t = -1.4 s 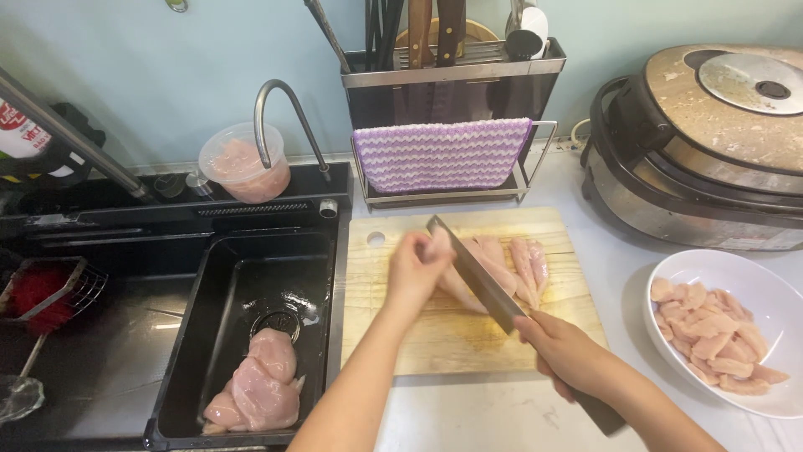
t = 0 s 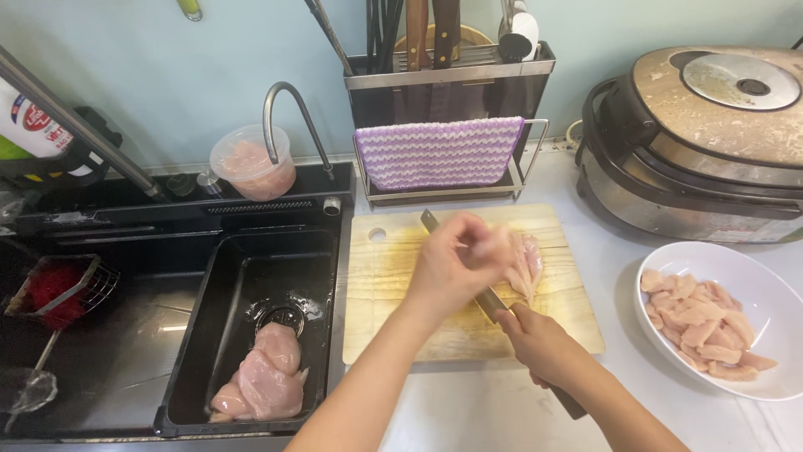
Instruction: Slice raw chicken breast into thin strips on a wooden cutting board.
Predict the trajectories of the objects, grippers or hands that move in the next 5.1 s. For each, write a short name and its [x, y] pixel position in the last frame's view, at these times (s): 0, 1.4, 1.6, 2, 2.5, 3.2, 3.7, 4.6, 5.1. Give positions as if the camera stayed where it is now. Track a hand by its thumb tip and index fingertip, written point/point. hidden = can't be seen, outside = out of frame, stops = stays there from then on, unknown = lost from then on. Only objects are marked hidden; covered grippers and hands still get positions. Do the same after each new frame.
cleaver with dark handle: [491, 301] [474, 308] [475, 305] [469, 295] [455, 272] [451, 270] [449, 272] [455, 293] [473, 321]
long strip of raw chicken: [492, 251] [438, 280] [440, 279] [447, 285] [448, 286] [447, 287] stops
left hand: [503, 265]/[489, 242] [410, 254]/[406, 253] [415, 257]/[408, 253] [419, 246]/[414, 251] [421, 245]/[416, 249] [419, 245]/[417, 247] [419, 246]/[415, 247] [421, 249]/[417, 251] [421, 244]/[421, 252]
right hand: [503, 316]/[506, 338] [496, 338]/[501, 364] [499, 335]/[503, 362] [489, 324]/[495, 353] [471, 298]/[481, 322] [466, 293]/[480, 320] [462, 293]/[474, 315] [468, 317]/[476, 343] [491, 351]/[496, 378]

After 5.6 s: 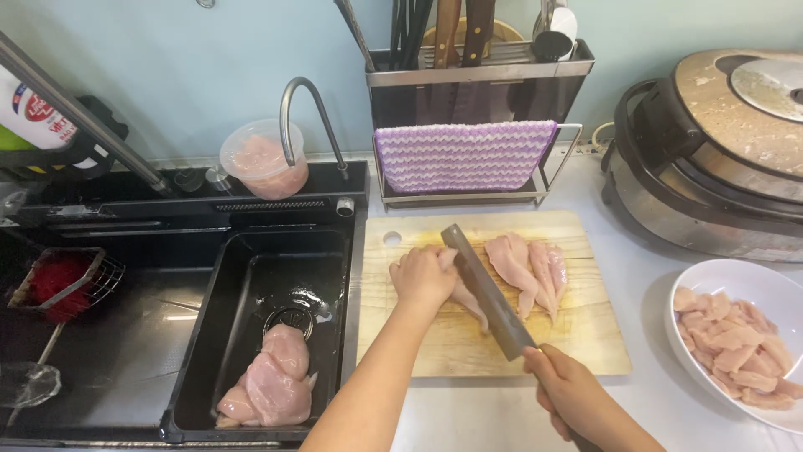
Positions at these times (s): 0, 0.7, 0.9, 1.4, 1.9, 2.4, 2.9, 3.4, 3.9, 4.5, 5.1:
cleaver with dark handle: [503, 321] [571, 295] [579, 292] [523, 313] [555, 292] [501, 328] [475, 305] [479, 336] [467, 316] [462, 329] [493, 314]
long strip of raw chicken: [462, 291] [465, 253] [437, 277] [440, 284] [449, 262] [456, 282] [441, 292] [438, 292] [435, 291] [426, 289] [417, 287]
left hand: [449, 271]/[442, 258] [428, 238]/[434, 215] [416, 262]/[415, 242] [452, 288]/[420, 289] [462, 242]/[465, 245] [443, 274]/[439, 273] [429, 278]/[424, 276] [428, 283]/[424, 276] [428, 276]/[420, 277] [416, 277]/[413, 274] [409, 273]/[404, 274]
right hand: [532, 352]/[525, 378] [609, 326]/[581, 348] [616, 324]/[589, 347] [552, 345]/[538, 372] [585, 327]/[571, 353] [528, 361]/[522, 385] [535, 352]/[533, 376] [502, 365]/[501, 393] [488, 342]/[494, 371] [482, 356]/[481, 384] [516, 339]/[516, 366]

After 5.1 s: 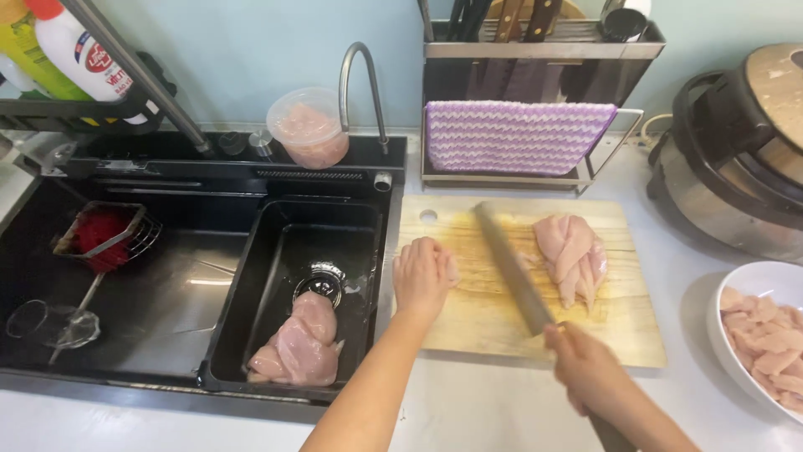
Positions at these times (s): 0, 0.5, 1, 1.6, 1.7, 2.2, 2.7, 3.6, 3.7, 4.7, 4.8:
cleaver with dark handle: [529, 301] [480, 308] [486, 310] [532, 283] [522, 287] [486, 303] [486, 281] [517, 306] [499, 283] [548, 338] [576, 319]
left hand: [444, 254]/[438, 254] [437, 257]/[432, 256] [435, 256]/[428, 255] [458, 257]/[459, 256] [454, 255]/[453, 254] [451, 256]/[444, 251] [456, 253]/[449, 247] [468, 263]/[464, 255] [471, 272]/[462, 265] [435, 283]/[423, 260] [435, 280]/[424, 259]
right hand: [551, 328]/[548, 355] [498, 335]/[492, 359] [512, 333]/[508, 361] [555, 318]/[544, 341] [547, 320]/[536, 343] [500, 337]/[504, 358] [503, 306]/[504, 331] [536, 332]/[539, 359] [518, 309]/[524, 332] [581, 397]/[598, 432] [592, 390]/[595, 403]

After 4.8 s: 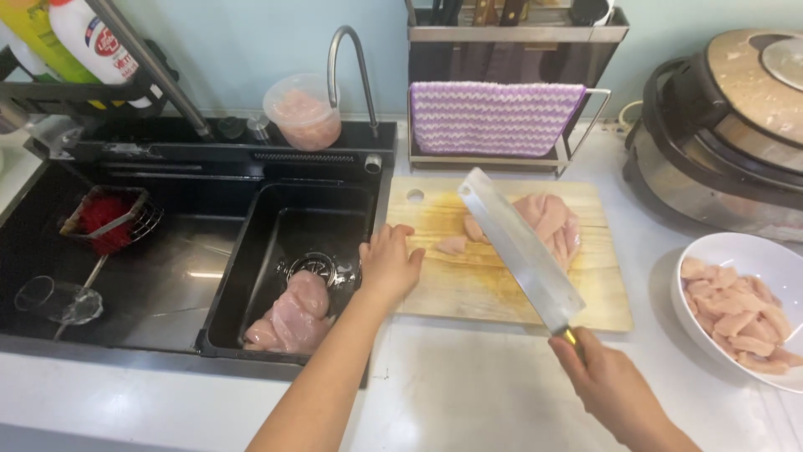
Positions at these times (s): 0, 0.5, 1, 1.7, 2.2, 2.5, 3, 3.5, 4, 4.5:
cleaver with dark handle: [545, 282] [538, 321] [580, 263] [588, 273] [560, 280] [553, 278] [534, 271] [527, 308] [554, 273] [567, 268]
small raw chicken piece: hidden hidden hidden hidden [467, 234] [463, 238] [449, 245] [457, 245] [465, 245] [472, 245]
left hand: [417, 252]/[408, 234] [434, 256]/[430, 223] [453, 252]/[459, 249] [495, 217]/[500, 190] [453, 243]/[464, 234] [446, 247]/[451, 242] [413, 260]/[411, 242] [418, 262]/[420, 250] [448, 258]/[452, 227] [459, 256]/[466, 223]
right hand: [556, 344]/[561, 358] [564, 365]/[569, 400] [599, 306]/[592, 340] [609, 316]/[597, 350] [580, 322]/[576, 355] [571, 322]/[566, 354] [543, 341]/[547, 343] [544, 355]/[551, 371] [577, 321]/[575, 356] [585, 312]/[582, 346]

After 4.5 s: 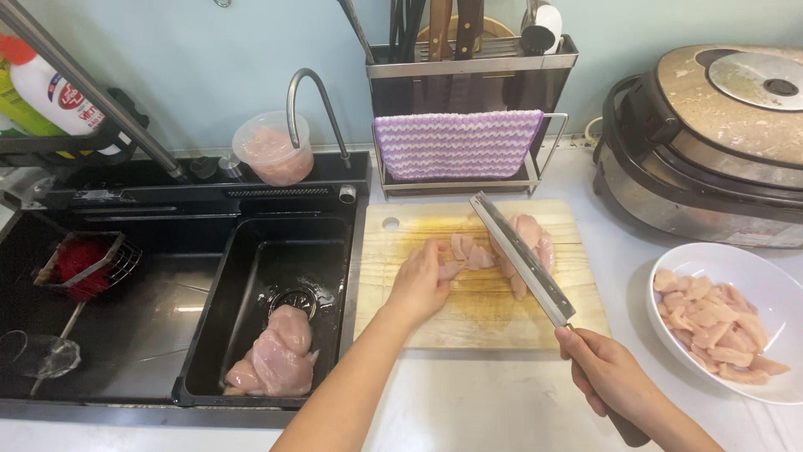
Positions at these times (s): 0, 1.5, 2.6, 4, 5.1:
cleaver with dark handle: [543, 288] [518, 319] [575, 293] [511, 348] [551, 295]
small raw chicken piece: [449, 270] [437, 284] hidden hidden hidden
small raw chicken piece: hidden hidden [458, 243] hidden [448, 284]
left hand: [437, 281]/[443, 248] [426, 297]/[424, 267] [457, 239]/[463, 225] [394, 288]/[393, 265] [430, 290]/[442, 271]
right hand: [563, 332]/[564, 366] [545, 362]/[552, 399] [595, 336]/[587, 370] [536, 399]/[556, 409] [572, 338]/[575, 376]

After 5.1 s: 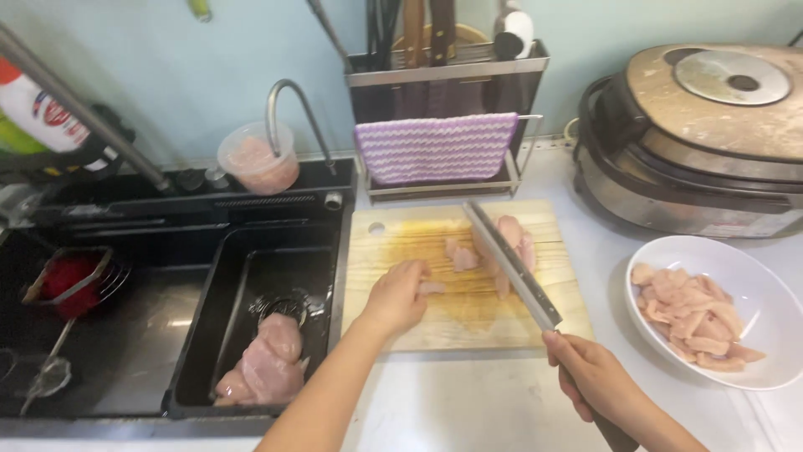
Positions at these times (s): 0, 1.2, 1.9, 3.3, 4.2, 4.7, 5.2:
cleaver with dark handle: [531, 294] [536, 308] [497, 339] [559, 292] [521, 302] [512, 310] [500, 346]
small raw chicken piece: hidden hidden hidden [462, 257] [430, 275] stops
left hand: [414, 294]/[425, 275] [413, 288]/[413, 258] [386, 306]/[381, 271] [453, 258]/[465, 236] [408, 283]/[411, 267] [391, 288]/[393, 264] [398, 285]/[398, 261]
right hand: [552, 335]/[557, 372] [556, 357]/[552, 386] [513, 386]/[526, 411] [577, 334]/[576, 370] [538, 350]/[542, 384] [523, 372]/[534, 388] [522, 392]/[532, 417]

